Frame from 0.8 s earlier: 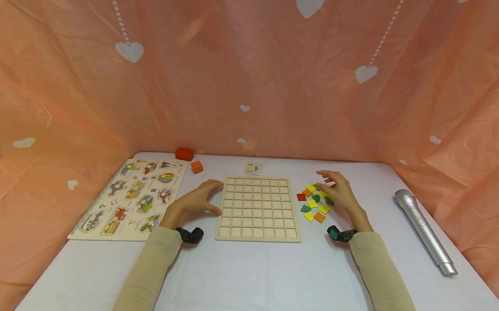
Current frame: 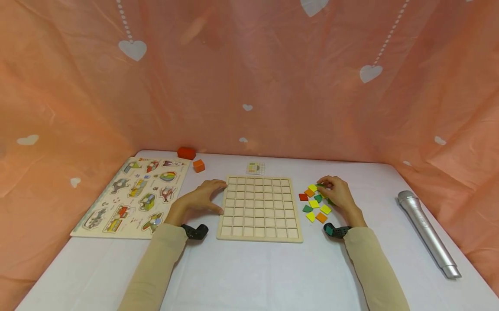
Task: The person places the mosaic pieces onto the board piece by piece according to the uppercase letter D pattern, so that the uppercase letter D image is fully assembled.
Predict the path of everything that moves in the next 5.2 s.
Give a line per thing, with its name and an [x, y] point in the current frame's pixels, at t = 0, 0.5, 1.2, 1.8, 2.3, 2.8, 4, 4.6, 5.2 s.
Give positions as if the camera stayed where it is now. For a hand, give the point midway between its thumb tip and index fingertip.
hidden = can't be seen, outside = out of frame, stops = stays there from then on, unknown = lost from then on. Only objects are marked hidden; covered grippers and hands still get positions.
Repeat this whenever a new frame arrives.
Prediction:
light green square tile: [319, 185] [320, 186] [281, 175] [244, 184] [241, 187] stops
right hand: [315, 186] [316, 187] [278, 176] [239, 185] [237, 187] [237, 188] [307, 178] [325, 187] [328, 201]

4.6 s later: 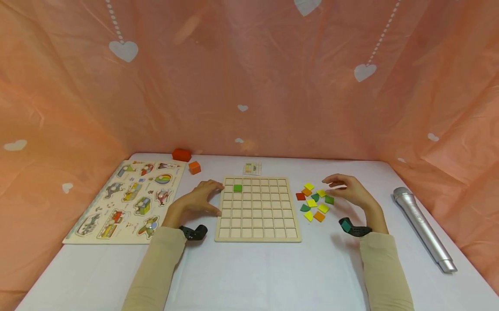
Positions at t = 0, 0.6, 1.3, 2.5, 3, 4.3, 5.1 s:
light green square tile: [329, 200] [329, 200] [321, 187] [247, 187] stops
right hand: [322, 186] [325, 200] [318, 188] [244, 187] [242, 189] [305, 181] [309, 183]

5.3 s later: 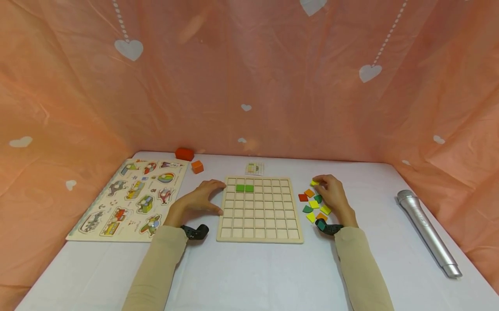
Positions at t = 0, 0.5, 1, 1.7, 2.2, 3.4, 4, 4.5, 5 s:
yellow quarter-circle tile: [314, 183] [283, 176] [259, 182] [258, 188] stops
dark green quarter-circle tile: [318, 199] [318, 199] [318, 199] [318, 199] [318, 199] [318, 197] [317, 192] [317, 191] [297, 177]
right hand: [311, 183] [281, 176] [257, 182] [255, 189] [262, 185] [313, 196] [312, 193] [312, 192] [292, 179]

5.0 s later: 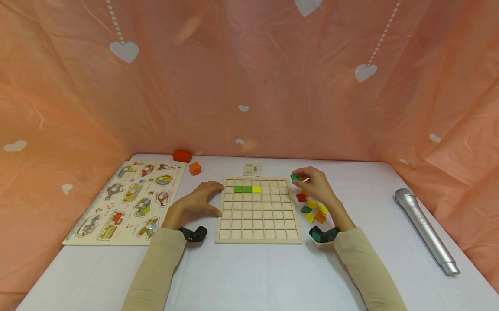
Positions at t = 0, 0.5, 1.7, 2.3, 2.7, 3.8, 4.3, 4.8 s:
dark green quarter-circle tile: [295, 177] [267, 182] [265, 197] stops
red square tile: [301, 198] [301, 198] [301, 198] [301, 198] [300, 197] [278, 187] [266, 205] [266, 204]
right hand: [289, 179] [263, 183] [262, 197] [285, 186] [297, 194] [275, 189] [264, 205] [263, 207]

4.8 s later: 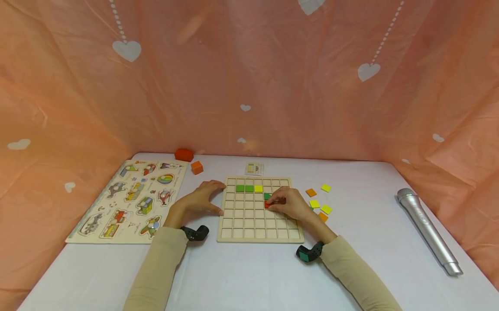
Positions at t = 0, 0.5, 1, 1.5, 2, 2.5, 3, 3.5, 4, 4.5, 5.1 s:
dark green quarter-circle tile: [307, 209] [307, 209] [307, 209] [307, 209] [307, 209] [307, 209] [305, 205] [300, 203] [274, 211] [269, 213] [268, 214]
right hand: [264, 207] [266, 206] [267, 202] [295, 188] [311, 199] [303, 209] [302, 206] [295, 204] [269, 213] stops

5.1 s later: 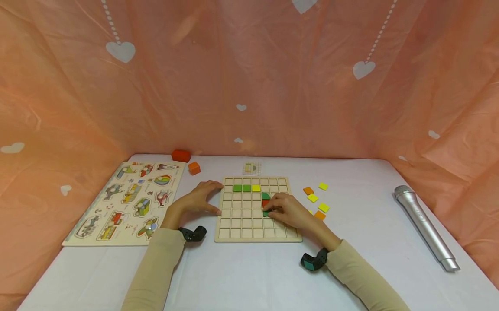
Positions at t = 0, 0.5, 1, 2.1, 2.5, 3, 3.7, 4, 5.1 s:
yellow quarter-circle tile: [309, 216] [309, 216] [309, 216] [306, 215] [302, 211] [274, 200] [258, 221] stops
right hand: [263, 214] [267, 207] [293, 193] [303, 217] [297, 214] [268, 203] [252, 223] [252, 223] [288, 184]

